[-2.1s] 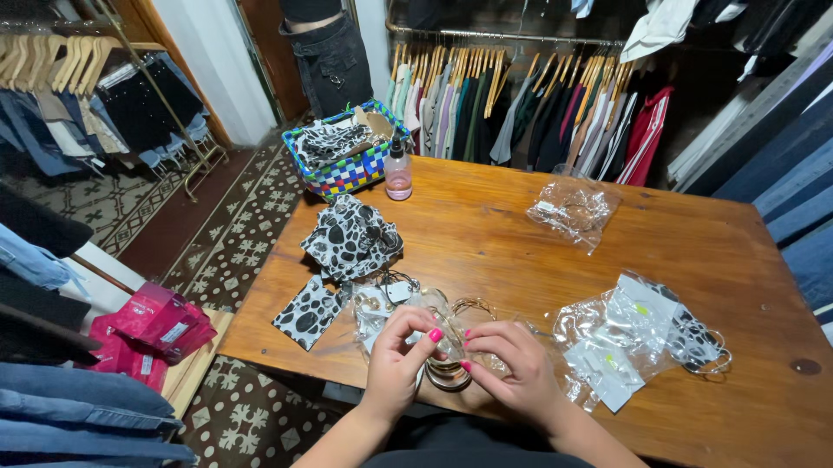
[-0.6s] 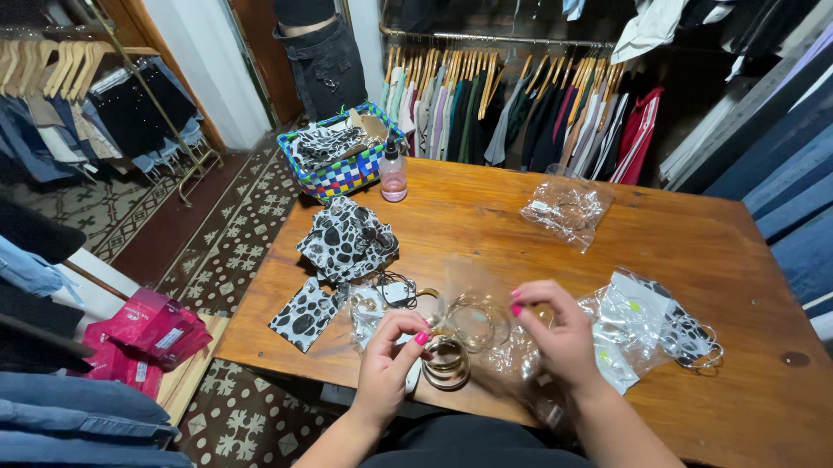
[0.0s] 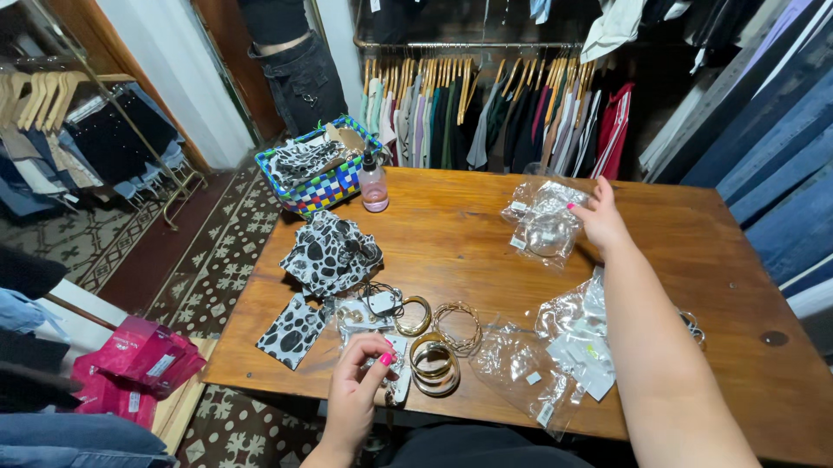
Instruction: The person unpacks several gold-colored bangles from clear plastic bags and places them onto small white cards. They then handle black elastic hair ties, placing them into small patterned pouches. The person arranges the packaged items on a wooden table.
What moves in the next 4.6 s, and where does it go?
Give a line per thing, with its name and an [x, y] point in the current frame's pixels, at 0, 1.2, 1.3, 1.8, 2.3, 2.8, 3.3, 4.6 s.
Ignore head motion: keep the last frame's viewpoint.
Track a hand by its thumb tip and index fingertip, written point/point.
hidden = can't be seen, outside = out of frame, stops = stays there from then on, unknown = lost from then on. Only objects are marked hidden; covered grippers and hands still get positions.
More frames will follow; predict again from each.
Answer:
clear plastic bag with thin bangle: [549, 231] [540, 249] stops
clear plastic bag with yellow sticker: [527, 374] [465, 357] [456, 363] [441, 375] [363, 325] [365, 324] [361, 316] [412, 316]
thin gold bangle: [457, 328] [457, 328] [457, 328] [457, 328] [457, 328] [459, 322] [485, 281] [446, 331]
left hand: [387, 354]/[395, 359] [423, 336]/[432, 329] [433, 345]/[444, 347] [423, 378]/[422, 381] [361, 343]/[362, 344] [367, 338]/[368, 340] [390, 331]/[395, 320] [436, 336]/[446, 321]
right hand: [570, 208]/[602, 176] [503, 330]/[497, 327] [484, 342]/[480, 338] [470, 339]/[463, 332] [474, 347]/[469, 334] [468, 339]/[469, 336] [528, 292]/[516, 294] [476, 343]/[461, 327]

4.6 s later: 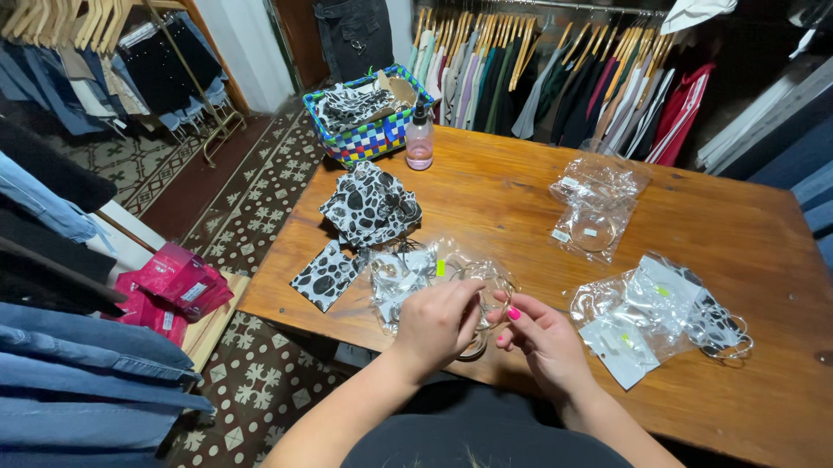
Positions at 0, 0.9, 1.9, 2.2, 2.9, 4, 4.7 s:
clear plastic bag with yellow sticker: [456, 276] [498, 310] [584, 236] stops
thin gold bangle: [484, 296] [490, 312] [586, 236] stops
clear plastic bag: hidden hidden [642, 306] [653, 303] [604, 297] [447, 302] [455, 312]
left hand: [474, 300]/[487, 287] [472, 295]/[474, 274] [458, 308]/[459, 288] [474, 308]/[475, 290] [466, 305]/[468, 291] [436, 254]/[443, 259] [451, 266]/[454, 270]
right hand: [509, 314]/[495, 296] [548, 286]/[542, 282] [660, 281]/[688, 267] [695, 299]/[705, 276] [638, 276]/[639, 254] [507, 315]/[506, 298] [480, 303]/[476, 279]

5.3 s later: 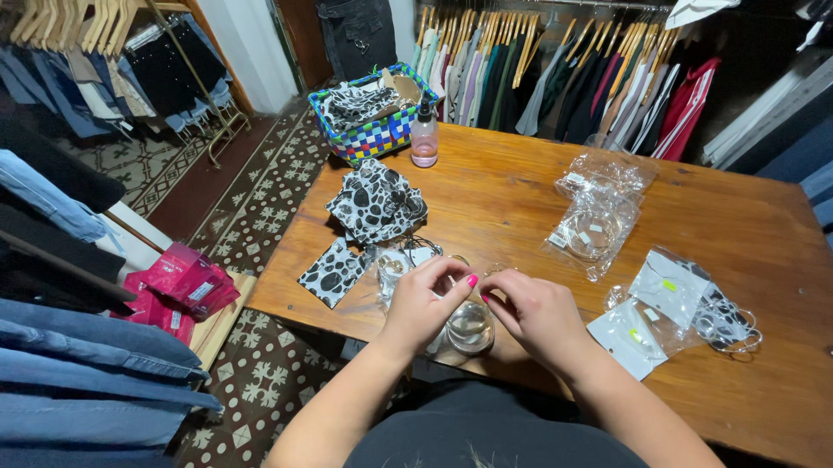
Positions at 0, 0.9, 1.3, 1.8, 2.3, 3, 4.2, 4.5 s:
thin beaded wire bangles: [504, 290] [504, 290] [504, 290] [505, 288] [536, 290] [503, 309] [471, 326] [473, 320]
left hand: [475, 278]/[471, 275] [463, 275]/[463, 282] [458, 274]/[460, 280] [456, 274]/[456, 281] [463, 277]/[463, 284] [475, 284]/[477, 292] [475, 283]/[487, 290] [475, 280]/[487, 280]
right hand: [483, 298]/[482, 292] [474, 332]/[481, 334] [511, 293]/[506, 281] [510, 306]/[514, 303] [579, 290]/[565, 302] [515, 290]/[530, 314] [483, 336]/[473, 321] [498, 322]/[492, 318]

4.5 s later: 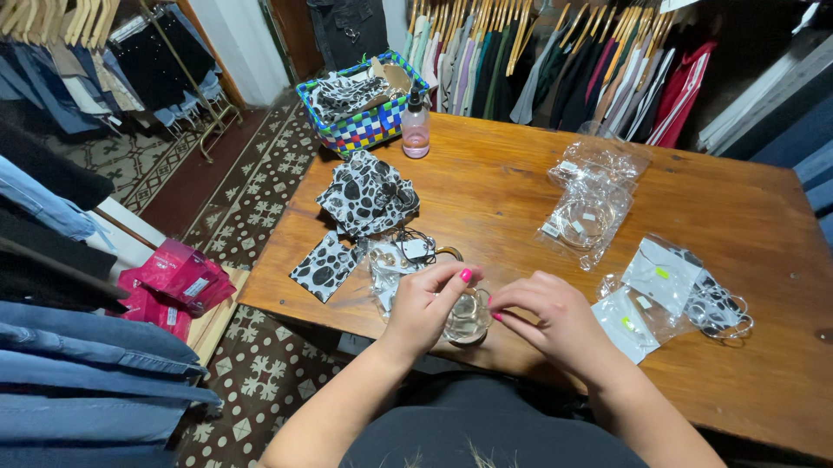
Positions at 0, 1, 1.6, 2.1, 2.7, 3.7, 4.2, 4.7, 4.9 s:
clear plastic bag: [466, 312] [581, 234] stops
thin beaded wire bangles: [466, 312] [578, 226] stops
clear plastic bag: hidden [633, 304] [650, 303] [585, 241] [418, 263] [421, 271] [450, 288] [451, 287] [459, 288]
wide gold bangle: [463, 312] [463, 312] [463, 312] [463, 312] [463, 312] [507, 257] [486, 283] [454, 291] [461, 287]
left hand: [468, 271]/[481, 270] [464, 281]/[465, 266] [485, 284]/[492, 272] [505, 299]/[491, 243] [436, 290]/[403, 212] [435, 295]/[422, 239] [452, 311]/[454, 260] [464, 304]/[438, 251] [471, 308]/[450, 255]
right hand: [493, 313]/[486, 309] [638, 236]/[640, 216] [694, 294]/[690, 273] [624, 256]/[622, 251] [506, 272]/[503, 253] [537, 261]/[528, 258] [507, 266]/[493, 261] [513, 278]/[518, 247] [501, 291]/[505, 265]

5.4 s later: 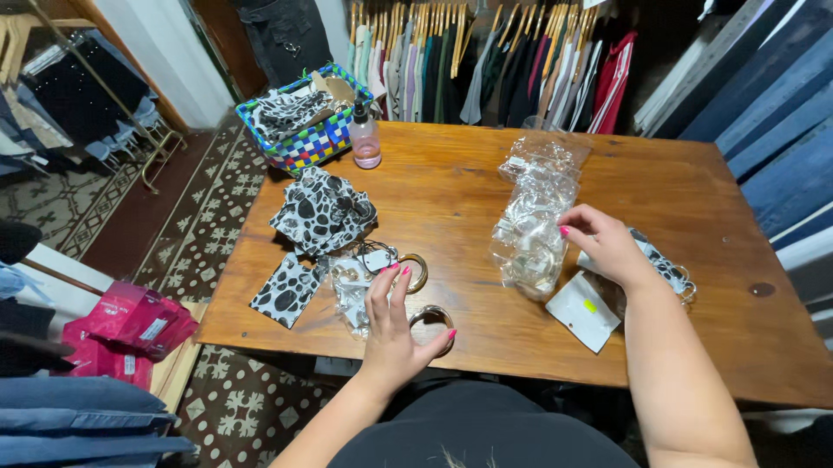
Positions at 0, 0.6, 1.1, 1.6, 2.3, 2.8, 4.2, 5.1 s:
clear plastic bag: [534, 260] [547, 278] stops
wide gold bangle: [534, 269] [546, 281] stops
white packet with yellow sticker: [584, 309] [584, 309] [584, 309] [584, 309] [584, 309] [628, 282] [476, 324] [466, 318]
left hand: [452, 329]/[409, 270] [452, 330]/[426, 279] [454, 328]/[429, 277] [455, 325]/[433, 275] [453, 325]/[433, 278] [450, 326]/[430, 280] [469, 324]/[466, 334] [451, 317]/[458, 311]
right hand: [562, 229]/[558, 222] [579, 238]/[570, 220] [608, 312]/[618, 291] [599, 315]/[619, 287] [604, 313]/[625, 279] [662, 292]/[681, 266] [529, 308]/[496, 304] [499, 343]/[492, 338]

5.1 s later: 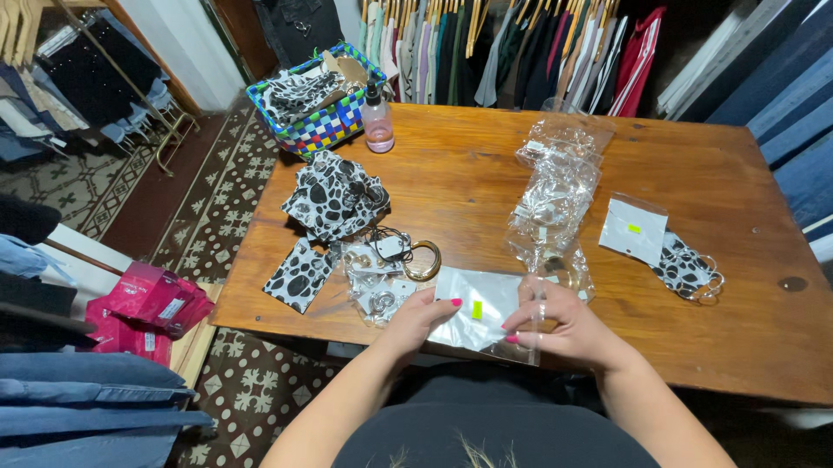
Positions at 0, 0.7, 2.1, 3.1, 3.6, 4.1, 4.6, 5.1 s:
white packet with yellow sticker: [476, 311] [480, 327] [398, 279] [454, 288] [412, 281] [398, 279] [426, 298] [443, 326]
wide silver bangle: hidden hidden [443, 325] [475, 299] [484, 321] stops
rounded gold bangle: [422, 260] [422, 260] [422, 260] [422, 260] [422, 260] [432, 262] [451, 279] [471, 301]
left hand: [461, 308]/[467, 302] [483, 329]/[484, 296] [398, 275]/[397, 275] [447, 291]/[453, 283] [397, 272]/[406, 258] [385, 271]/[391, 254] [433, 282]/[436, 268] [447, 306]/[465, 296]
right hand: [509, 336]/[503, 331] [507, 304]/[498, 294] [462, 344]/[465, 339] [497, 322]/[486, 314] [485, 329]/[487, 326] [443, 282]/[437, 273] [476, 289]/[452, 276] [477, 289]/[459, 287]

